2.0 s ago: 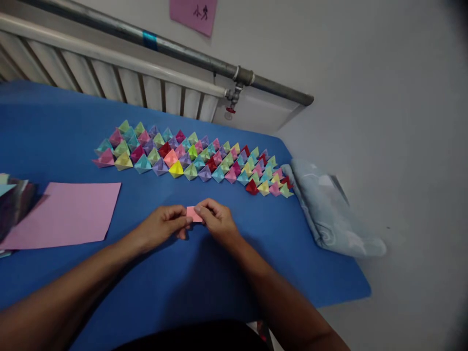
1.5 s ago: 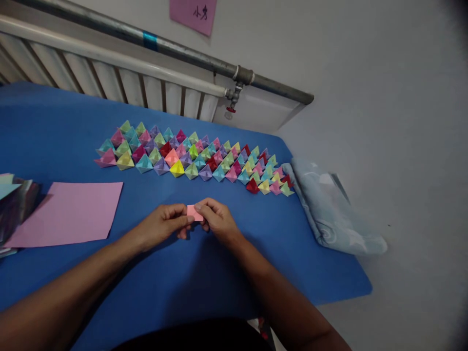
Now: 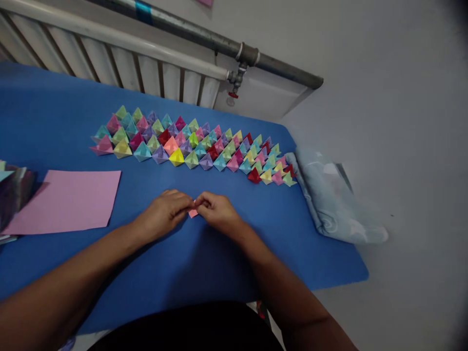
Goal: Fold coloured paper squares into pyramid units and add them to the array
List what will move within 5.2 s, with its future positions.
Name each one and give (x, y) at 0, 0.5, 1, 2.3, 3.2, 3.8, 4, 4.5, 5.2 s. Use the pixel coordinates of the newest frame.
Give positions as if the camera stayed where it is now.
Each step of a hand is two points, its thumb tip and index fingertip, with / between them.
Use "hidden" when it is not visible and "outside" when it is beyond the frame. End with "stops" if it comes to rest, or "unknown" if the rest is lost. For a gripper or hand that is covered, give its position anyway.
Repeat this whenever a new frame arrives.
left hand: (189, 207)/(192, 213) (189, 212)/(191, 216) (188, 212)/(192, 212) (194, 204)/(188, 206) (191, 202)/(186, 206) (192, 213)/(200, 205) (190, 215)/(200, 208) (186, 214)/(198, 209) (181, 214)/(189, 211)
right hand: (197, 206)/(194, 209) (198, 216)/(193, 216) (196, 216)/(194, 218) (201, 208)/(203, 214) (202, 205)/(204, 211) (201, 202)/(201, 206) (199, 202)/(201, 207) (201, 201)/(196, 201) (194, 207)/(195, 204)

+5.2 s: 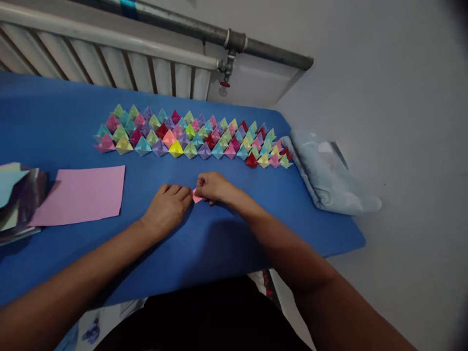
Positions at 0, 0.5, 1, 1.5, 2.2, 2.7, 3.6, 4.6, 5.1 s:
small salmon-pink origami paper: (197, 196) (196, 196) (198, 194) (195, 199) (201, 176) (198, 184) (201, 184) (201, 188) (202, 189)
left hand: (185, 200)/(193, 198) (186, 199)/(192, 194) (195, 193)/(189, 198) (189, 194)/(195, 197) (202, 179)/(192, 173) (201, 184)/(195, 188) (197, 183)/(199, 187) (199, 189)/(198, 190) (196, 187)/(196, 193)
right hand: (197, 194)/(198, 191) (197, 194)/(199, 191) (206, 185)/(211, 186) (212, 179)/(216, 181) (203, 183)/(207, 186) (201, 186)/(205, 189) (206, 186)/(199, 185) (206, 192)/(203, 195) (207, 189)/(205, 194)

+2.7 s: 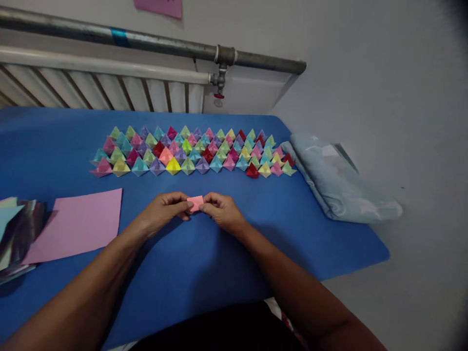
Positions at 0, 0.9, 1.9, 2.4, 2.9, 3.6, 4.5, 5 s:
left hand: (198, 205)/(192, 208) (195, 202)/(197, 205) (197, 208)/(197, 209) (195, 206)/(195, 211) (195, 206)/(193, 211) (197, 205)/(202, 207) (189, 218)/(203, 214) (190, 217)/(200, 211)

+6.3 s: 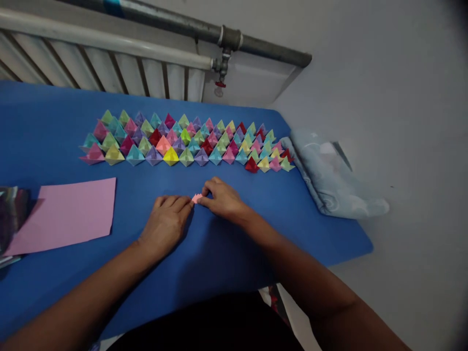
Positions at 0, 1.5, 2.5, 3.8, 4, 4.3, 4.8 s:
small salmon-pink origami paper: (197, 199) (192, 199) (189, 189) (187, 205) (187, 206) (186, 208) (180, 195)
left hand: (187, 208)/(197, 201) (192, 195)/(193, 196) (191, 193)/(187, 186) (188, 196)/(189, 192) (189, 196)/(188, 193) (188, 198)/(191, 196) (179, 192)/(179, 184)
right hand: (199, 197)/(203, 196) (193, 197)/(192, 195) (200, 193)/(196, 197) (192, 199)/(193, 208) (193, 199)/(193, 207) (192, 201)/(192, 208) (186, 207)/(187, 201)

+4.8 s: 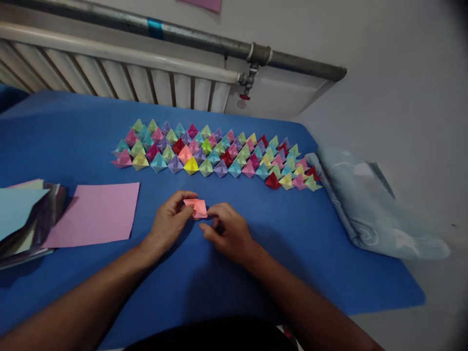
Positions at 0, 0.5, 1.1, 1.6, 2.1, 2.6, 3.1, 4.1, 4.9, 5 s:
small salmon-pink origami paper: (197, 209) (198, 217) (199, 217) (203, 221) (201, 222) (206, 214) stops
left hand: (196, 206)/(196, 197) (199, 207)/(200, 199) (199, 210)/(202, 210) (202, 213)/(205, 213) (202, 211)/(204, 216) (200, 209)/(203, 207) (196, 215)/(208, 217) (208, 226)/(205, 226) (192, 217)/(204, 216) (193, 219)/(206, 218)
right hand: (202, 223)/(203, 217) (210, 217)/(205, 220) (203, 219)/(207, 207) (210, 215)/(203, 215) (207, 214)/(205, 220) (214, 207)/(213, 210) (215, 215)/(208, 219) (206, 226)/(207, 218) (221, 221)/(206, 216) (220, 222)/(204, 218)

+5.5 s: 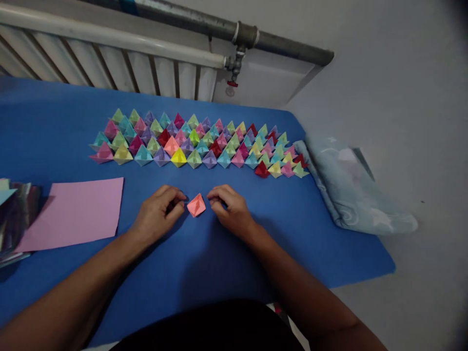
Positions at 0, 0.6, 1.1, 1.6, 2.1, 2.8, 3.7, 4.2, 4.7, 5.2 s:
small salmon-pink origami paper: (196, 205) (198, 206) (197, 206) (197, 209) (196, 210) (249, 172) stops
left hand: (183, 203)/(186, 201) (195, 200)/(188, 207) (195, 199)/(191, 207) (187, 205)/(187, 202) (179, 201)/(184, 200) (181, 200)/(184, 198) stops
right hand: (213, 200)/(204, 200) (201, 199)/(202, 204) (200, 200)/(200, 203) (227, 208)/(223, 212) (195, 223)/(193, 223) (257, 178)/(251, 179) (254, 179)/(249, 172) (238, 198)/(233, 200) (271, 181)/(271, 173) (266, 176)/(264, 170)

